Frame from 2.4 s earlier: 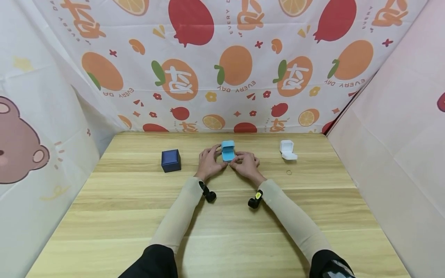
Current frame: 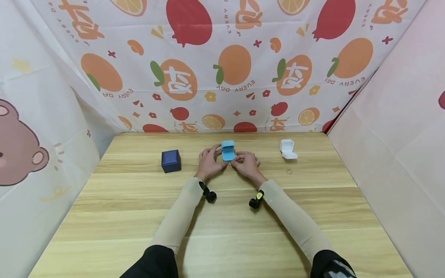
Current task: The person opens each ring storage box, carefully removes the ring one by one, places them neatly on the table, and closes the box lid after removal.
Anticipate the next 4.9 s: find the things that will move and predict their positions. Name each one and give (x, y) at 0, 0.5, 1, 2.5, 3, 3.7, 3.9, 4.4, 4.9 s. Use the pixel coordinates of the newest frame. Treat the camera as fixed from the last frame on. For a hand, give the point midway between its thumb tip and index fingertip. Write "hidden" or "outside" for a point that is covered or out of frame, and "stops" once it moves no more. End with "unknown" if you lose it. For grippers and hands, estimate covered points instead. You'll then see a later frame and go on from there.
left hand: (213, 153) (212, 153) (210, 151) (201, 144) (191, 140) (173, 141) (168, 142) (158, 146) (150, 152)
right hand: (220, 163) (221, 159) (222, 155) (227, 138) (221, 135) (210, 135) (207, 135) (199, 139) (192, 141)

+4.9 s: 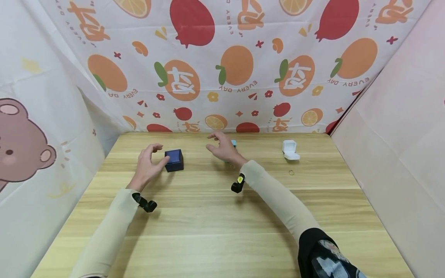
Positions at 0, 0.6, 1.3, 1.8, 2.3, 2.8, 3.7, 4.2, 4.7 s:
left hand: (153, 151) (152, 156) (153, 160) (153, 162) (154, 161) stops
right hand: (195, 141) (183, 146) (172, 152) (169, 157) (168, 156) (168, 155) (165, 157) stops

